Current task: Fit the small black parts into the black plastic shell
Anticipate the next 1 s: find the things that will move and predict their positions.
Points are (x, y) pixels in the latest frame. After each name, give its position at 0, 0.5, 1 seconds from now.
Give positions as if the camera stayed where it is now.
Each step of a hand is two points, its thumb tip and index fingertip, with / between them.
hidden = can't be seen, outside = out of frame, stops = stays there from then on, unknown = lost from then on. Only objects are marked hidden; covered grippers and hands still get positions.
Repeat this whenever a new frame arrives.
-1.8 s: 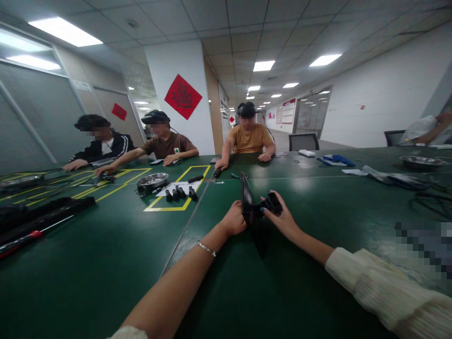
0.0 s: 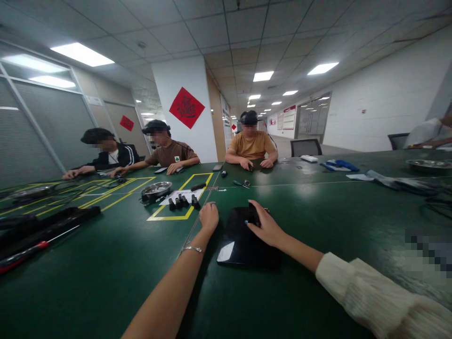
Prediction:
glossy black plastic shell: (246, 241) (240, 233) (246, 229)
small black mounting part: (259, 208) (253, 205) (248, 202)
right hand: (251, 224)/(250, 201) (239, 240)/(233, 215) (222, 255)/(218, 239)

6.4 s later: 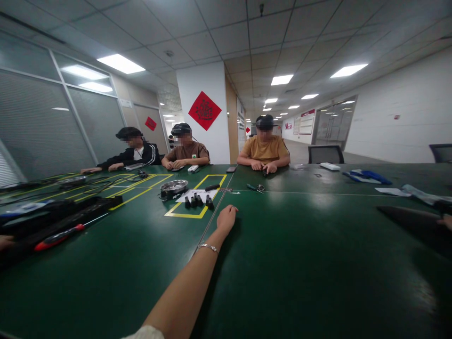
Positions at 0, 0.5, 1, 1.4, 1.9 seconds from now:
small black mounting part: hidden hidden (387, 175) (279, 207) (238, 256)

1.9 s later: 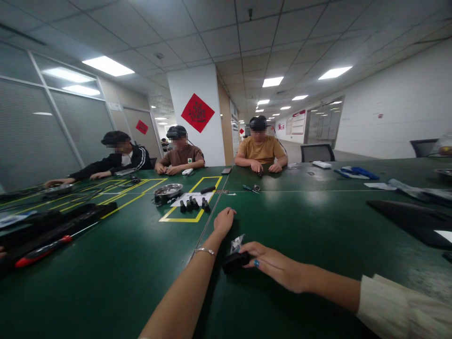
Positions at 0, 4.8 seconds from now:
glossy black plastic shell: (412, 221) (349, 199)
right hand: (257, 263)/(240, 260) (347, 211)/(355, 195)

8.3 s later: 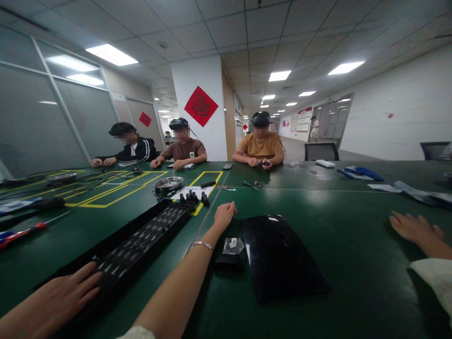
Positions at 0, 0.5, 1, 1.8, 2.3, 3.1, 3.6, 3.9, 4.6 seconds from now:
left hand: (233, 203)/(235, 214) (234, 203)/(235, 214) (234, 204)/(236, 215) (239, 208)/(240, 219) stops

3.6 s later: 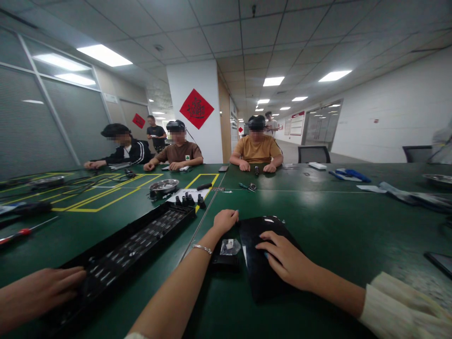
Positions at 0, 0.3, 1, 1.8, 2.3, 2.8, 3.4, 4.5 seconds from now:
small black mounting part: (226, 255) (226, 255) (226, 255) (226, 255) (226, 255) (226, 255) (229, 263) (279, 223)
right hand: (269, 257)/(257, 249) (270, 256)/(257, 249) (270, 257)/(257, 249) (270, 257)/(257, 250) (270, 257)/(257, 250) (267, 258)/(252, 247) (234, 298)/(228, 273) (282, 211)/(274, 200)

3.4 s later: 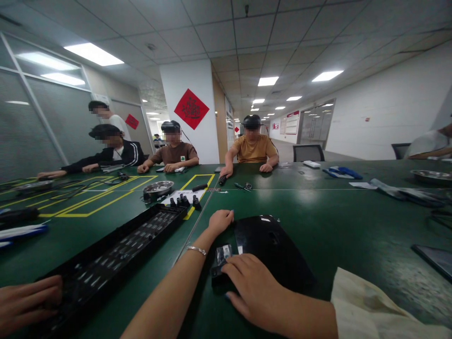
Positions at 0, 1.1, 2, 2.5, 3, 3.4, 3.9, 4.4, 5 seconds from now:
glossy black plastic shell: (271, 250) (271, 250) (271, 250) (271, 250) (271, 250) (271, 250) (270, 261) (268, 262) (258, 232)
small black mounting part: (222, 265) (273, 223) (272, 228) (270, 229) (270, 229) (270, 229) (264, 226) (262, 224) (273, 220)
left hand: (232, 212)/(231, 223) (233, 212)/(231, 223) (233, 212)/(231, 223) (233, 213)/(231, 223) (234, 209)/(230, 219) (250, 226)/(249, 219) (256, 232)/(251, 225) (249, 220)/(249, 218) (225, 204)/(230, 208)
right hand: (227, 301)/(221, 275) (275, 211)/(267, 200) (269, 222)/(261, 215) (284, 201)/(280, 201) (278, 219)/(284, 225) (274, 203)/(274, 211) (255, 219)/(255, 221) (256, 219)/(256, 211) (278, 209)/(272, 209)

